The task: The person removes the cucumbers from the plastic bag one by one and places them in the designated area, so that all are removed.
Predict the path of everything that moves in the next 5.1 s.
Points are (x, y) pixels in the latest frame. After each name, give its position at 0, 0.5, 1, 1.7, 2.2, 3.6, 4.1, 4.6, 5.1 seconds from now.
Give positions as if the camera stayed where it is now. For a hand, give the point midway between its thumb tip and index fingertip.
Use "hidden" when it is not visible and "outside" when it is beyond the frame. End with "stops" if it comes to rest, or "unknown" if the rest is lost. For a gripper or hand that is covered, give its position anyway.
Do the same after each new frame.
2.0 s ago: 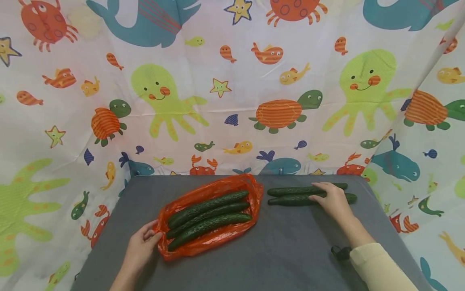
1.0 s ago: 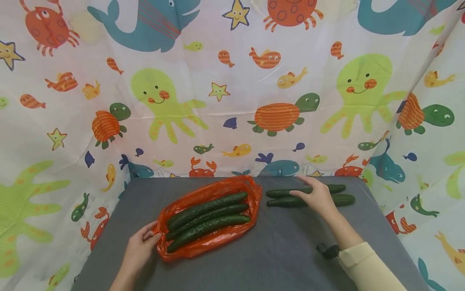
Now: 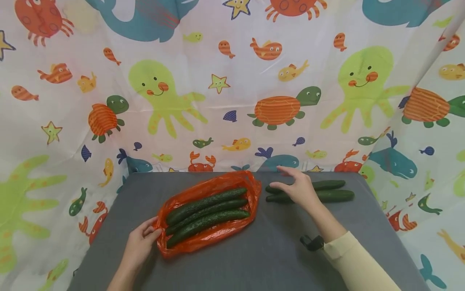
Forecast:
right hand: (274, 175) (264, 174) (251, 179) (232, 187) (224, 189) (213, 195) stops

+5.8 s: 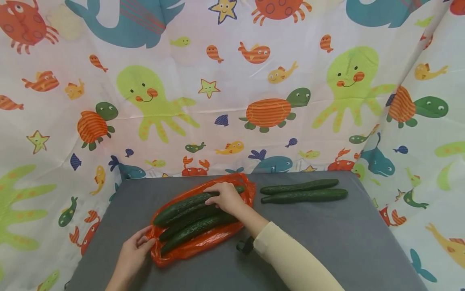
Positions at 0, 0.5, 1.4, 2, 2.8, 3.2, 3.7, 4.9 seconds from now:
green cucumber: (198, 200) (205, 192) (221, 188) (238, 185) (251, 189) (266, 189) (281, 191) (305, 199)
right hand: (207, 196) (214, 190) (229, 185) (244, 183) (262, 187) (275, 187) (285, 190) (309, 199)

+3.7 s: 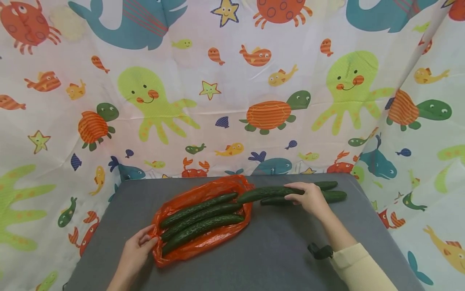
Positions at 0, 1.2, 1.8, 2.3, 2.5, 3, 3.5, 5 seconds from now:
green cucumber: (282, 192) (306, 199) (305, 205) (306, 207) stops
right hand: (286, 191) (309, 199) (307, 204) (308, 206) (309, 206) (309, 206) (302, 199) (269, 183)

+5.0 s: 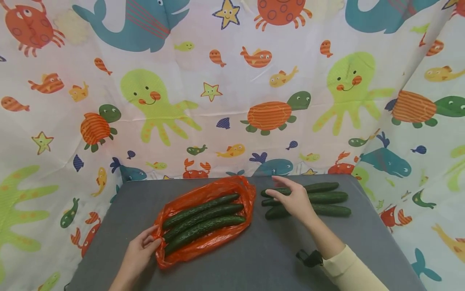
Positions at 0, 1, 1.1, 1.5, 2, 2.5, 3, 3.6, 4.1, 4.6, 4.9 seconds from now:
right hand: (270, 183) (239, 193) (237, 193) (224, 197) (215, 202) (212, 211) (215, 219) stops

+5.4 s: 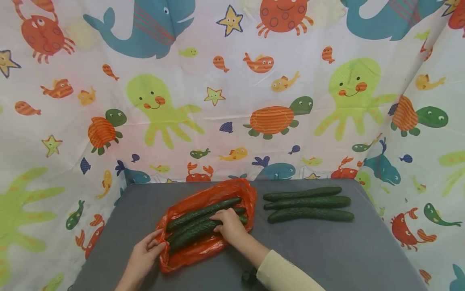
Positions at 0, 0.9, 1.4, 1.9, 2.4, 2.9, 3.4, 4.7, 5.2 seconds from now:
curved green cucumber: (206, 228) (206, 216) (201, 211) (194, 209) (189, 206) (201, 201) (220, 202) (261, 204) (270, 207)
right hand: (214, 221) (217, 209) (212, 205) (204, 204) (204, 200) (214, 197) (236, 198) (268, 203) (277, 206)

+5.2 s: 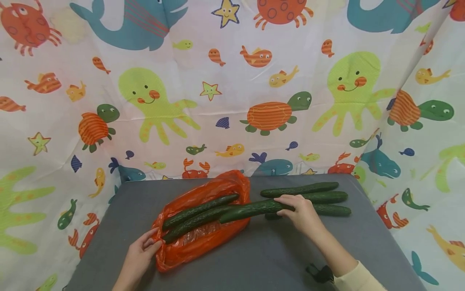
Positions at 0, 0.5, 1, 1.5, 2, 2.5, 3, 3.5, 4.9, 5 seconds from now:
curved green cucumber: (270, 206) (282, 209) (297, 213) (308, 216) (312, 219) stops
right hand: (277, 205) (289, 207) (303, 211) (312, 214) (317, 217) (318, 217) (301, 208) (283, 204) (220, 205) (218, 205)

